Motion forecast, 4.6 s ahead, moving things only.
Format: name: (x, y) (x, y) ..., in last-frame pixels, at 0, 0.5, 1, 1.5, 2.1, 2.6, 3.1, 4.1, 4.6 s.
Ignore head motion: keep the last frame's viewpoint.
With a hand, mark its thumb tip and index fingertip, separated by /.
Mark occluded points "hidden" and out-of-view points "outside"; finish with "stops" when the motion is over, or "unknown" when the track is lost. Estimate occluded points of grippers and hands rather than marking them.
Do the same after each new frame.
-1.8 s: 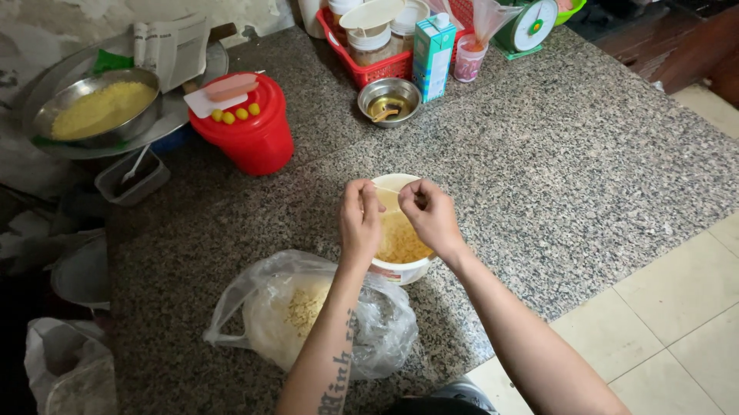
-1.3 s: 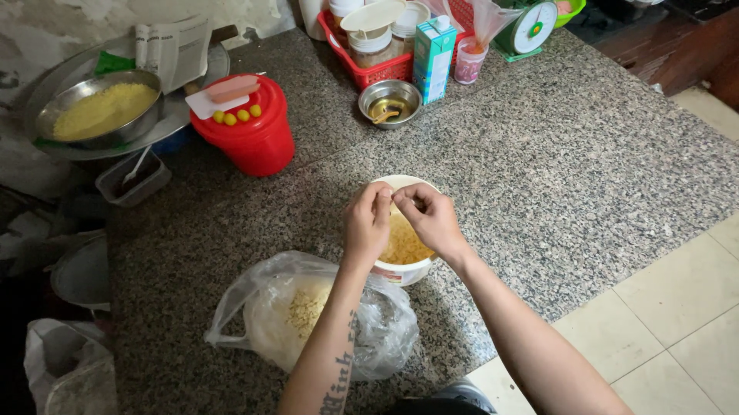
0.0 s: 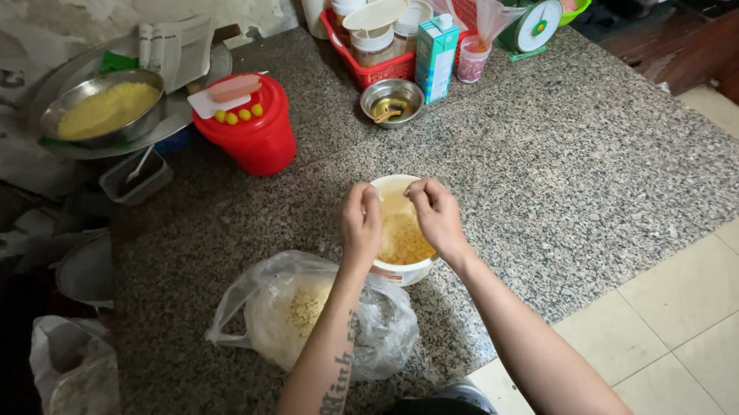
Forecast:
pale stringy piece of food: (406, 194) (402, 196) (396, 192) (398, 194) (391, 192) (393, 192) (400, 196) (408, 197) (395, 193)
left hand: (373, 194)/(377, 196) (401, 202)/(402, 195) (387, 191)/(394, 188) (395, 198)/(395, 195) (384, 193)/(386, 193) (387, 192)/(388, 191) (389, 195)/(389, 195) (402, 198)/(398, 190) (387, 190)/(389, 189)
right hand: (414, 191)/(407, 195) (410, 195)/(406, 167) (413, 196)/(394, 196) (403, 196)/(400, 196) (410, 194)/(413, 179) (415, 187)/(408, 194) (412, 195)/(407, 199) (414, 202)/(408, 175) (421, 193)/(405, 188)

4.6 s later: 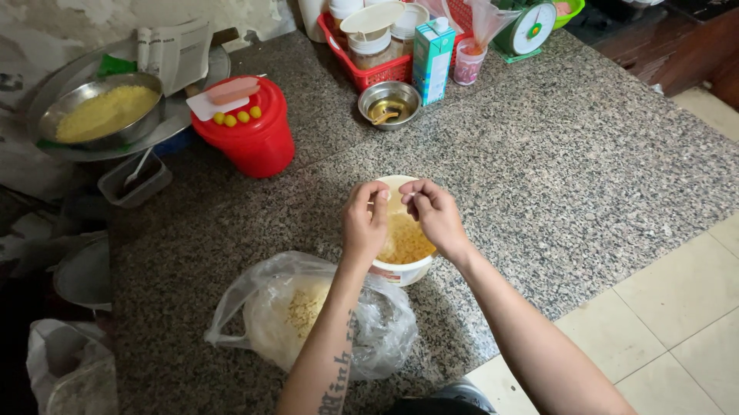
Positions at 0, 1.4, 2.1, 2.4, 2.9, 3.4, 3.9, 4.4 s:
left hand: (383, 192)/(386, 191) (395, 197)/(394, 199) (399, 200)/(395, 187) (393, 194)/(393, 194) (386, 191)/(391, 191) (396, 198)/(395, 198) (393, 193)/(392, 197) (387, 193)/(386, 191)

